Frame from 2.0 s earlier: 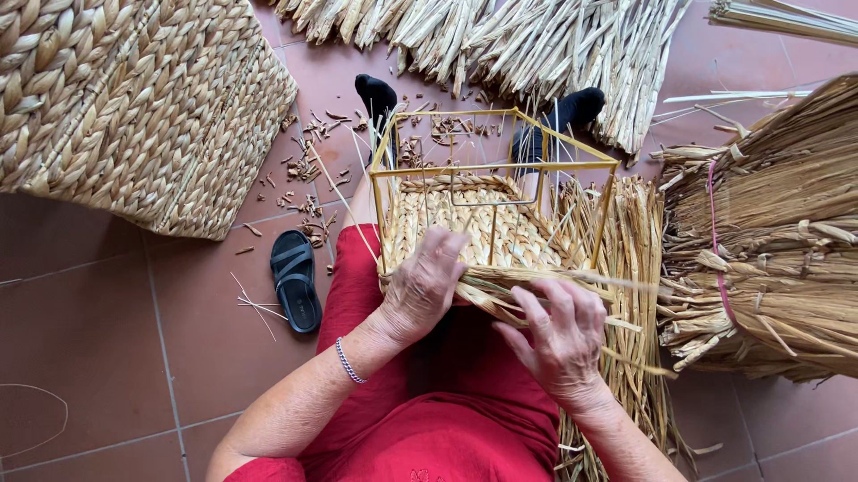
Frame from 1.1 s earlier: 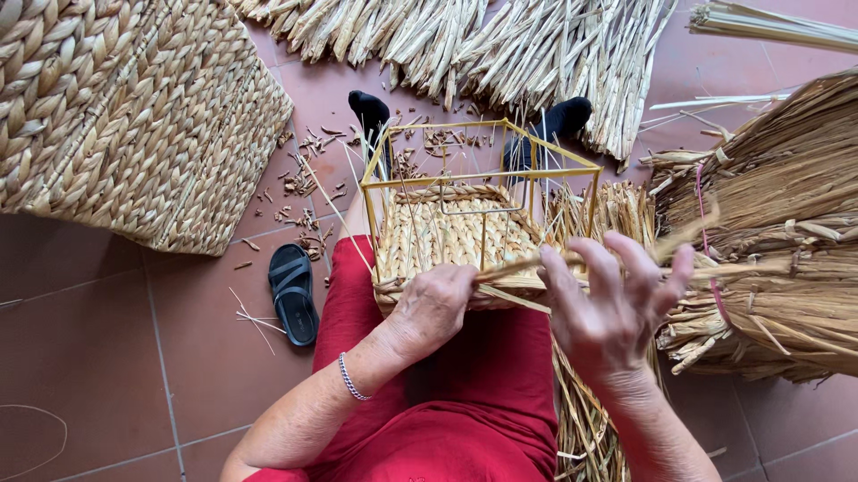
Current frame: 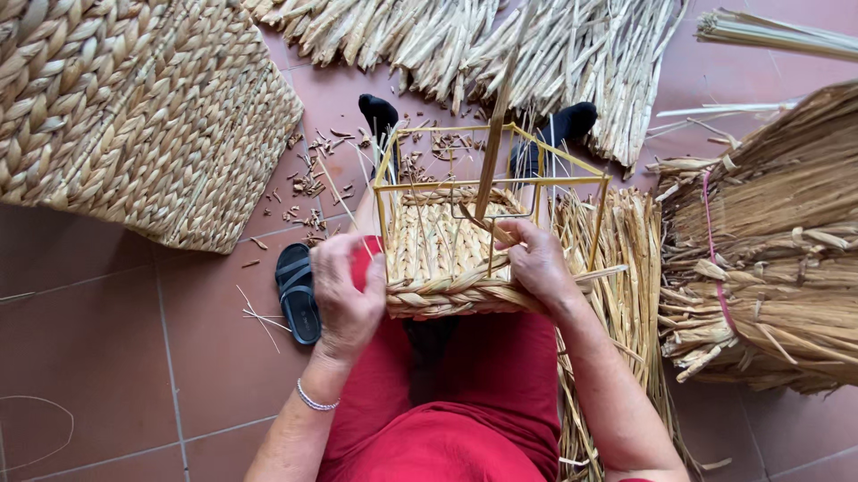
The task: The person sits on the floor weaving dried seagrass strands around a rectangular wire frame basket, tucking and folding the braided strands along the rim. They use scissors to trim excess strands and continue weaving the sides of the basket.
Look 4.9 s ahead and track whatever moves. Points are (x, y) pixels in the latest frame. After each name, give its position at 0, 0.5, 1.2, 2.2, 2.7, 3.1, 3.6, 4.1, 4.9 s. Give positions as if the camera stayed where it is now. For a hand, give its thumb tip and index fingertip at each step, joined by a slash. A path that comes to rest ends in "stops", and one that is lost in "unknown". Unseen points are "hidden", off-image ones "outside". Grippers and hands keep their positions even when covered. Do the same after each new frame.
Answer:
wire frame seagrass basket: (469, 233) (471, 232) (447, 236) (456, 230) (452, 224) (453, 228) (453, 222) (454, 227) (452, 232)
left hand: (381, 258)/(365, 238) (386, 248)/(389, 248) (366, 223)/(370, 226) (402, 188)/(412, 147) (423, 246)/(427, 242) (430, 240)/(427, 224) (451, 199)/(449, 215) (442, 244)/(439, 240) (465, 258)/(452, 233)
right hand: (514, 243)/(498, 219) (506, 262)/(513, 238) (503, 238)/(501, 208) (536, 264)/(521, 259) (516, 248)/(510, 243) (559, 291)/(547, 299) (606, 318)/(595, 312) (748, 365)/(698, 343) (515, 281)/(528, 283)

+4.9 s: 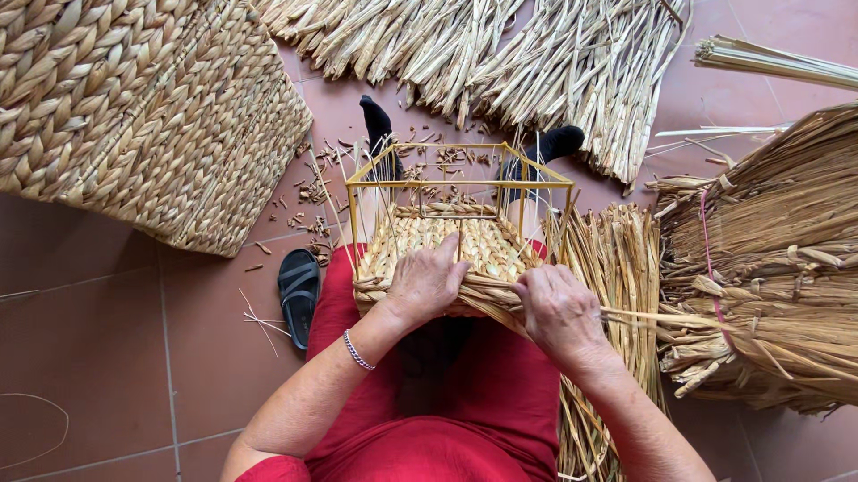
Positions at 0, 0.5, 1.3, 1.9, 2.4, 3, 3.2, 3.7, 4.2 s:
left hand: (466, 264)/(453, 240) (467, 265)/(455, 230) (480, 276)/(478, 273) (488, 316)/(484, 285) (479, 285)/(489, 259) (478, 273)/(472, 268) (482, 270)/(481, 237) (480, 274)/(478, 228) (512, 268)/(499, 270)
right hand: (514, 287)/(527, 289) (523, 298)/(526, 299) (505, 330)/(506, 306) (511, 280)/(509, 267) (520, 286)/(517, 269) (502, 300)/(515, 298) (511, 300)/(521, 293) (501, 321)/(517, 299) (512, 342)/(523, 320)

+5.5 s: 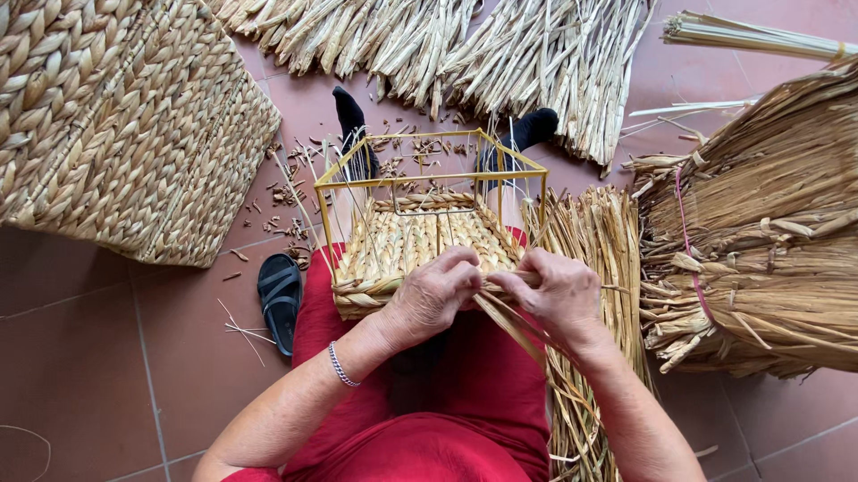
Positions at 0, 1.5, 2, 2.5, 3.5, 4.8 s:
wire frame seagrass basket: (426, 230) hidden hidden (465, 229) (432, 235) (431, 232)
thin pale stick: (249, 333) (249, 333) (233, 336) (225, 328) (474, 241) (477, 237)
left hand: (474, 298)/(473, 280) (245, 331)/(231, 348) (236, 340)/(236, 343) (238, 333)/(242, 332) (476, 260)/(472, 257) (479, 261)/(473, 249)

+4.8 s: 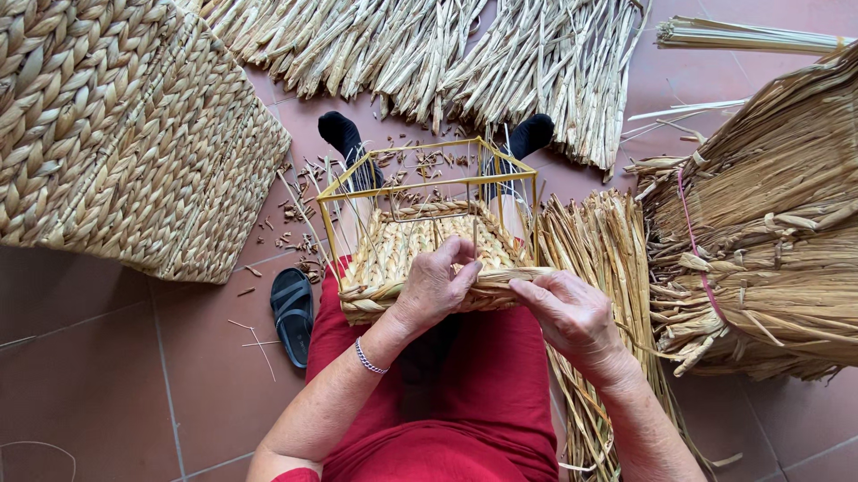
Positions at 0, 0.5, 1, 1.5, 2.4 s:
left hand: (477, 264)/(471, 253) (474, 262)/(468, 251) (478, 273)/(475, 239) (496, 289)/(510, 255) (509, 286)/(509, 268)
right hand: (524, 297)/(514, 281) (529, 276)/(543, 273) (528, 277)/(542, 275) (537, 275)/(545, 267) (534, 266)/(532, 268)

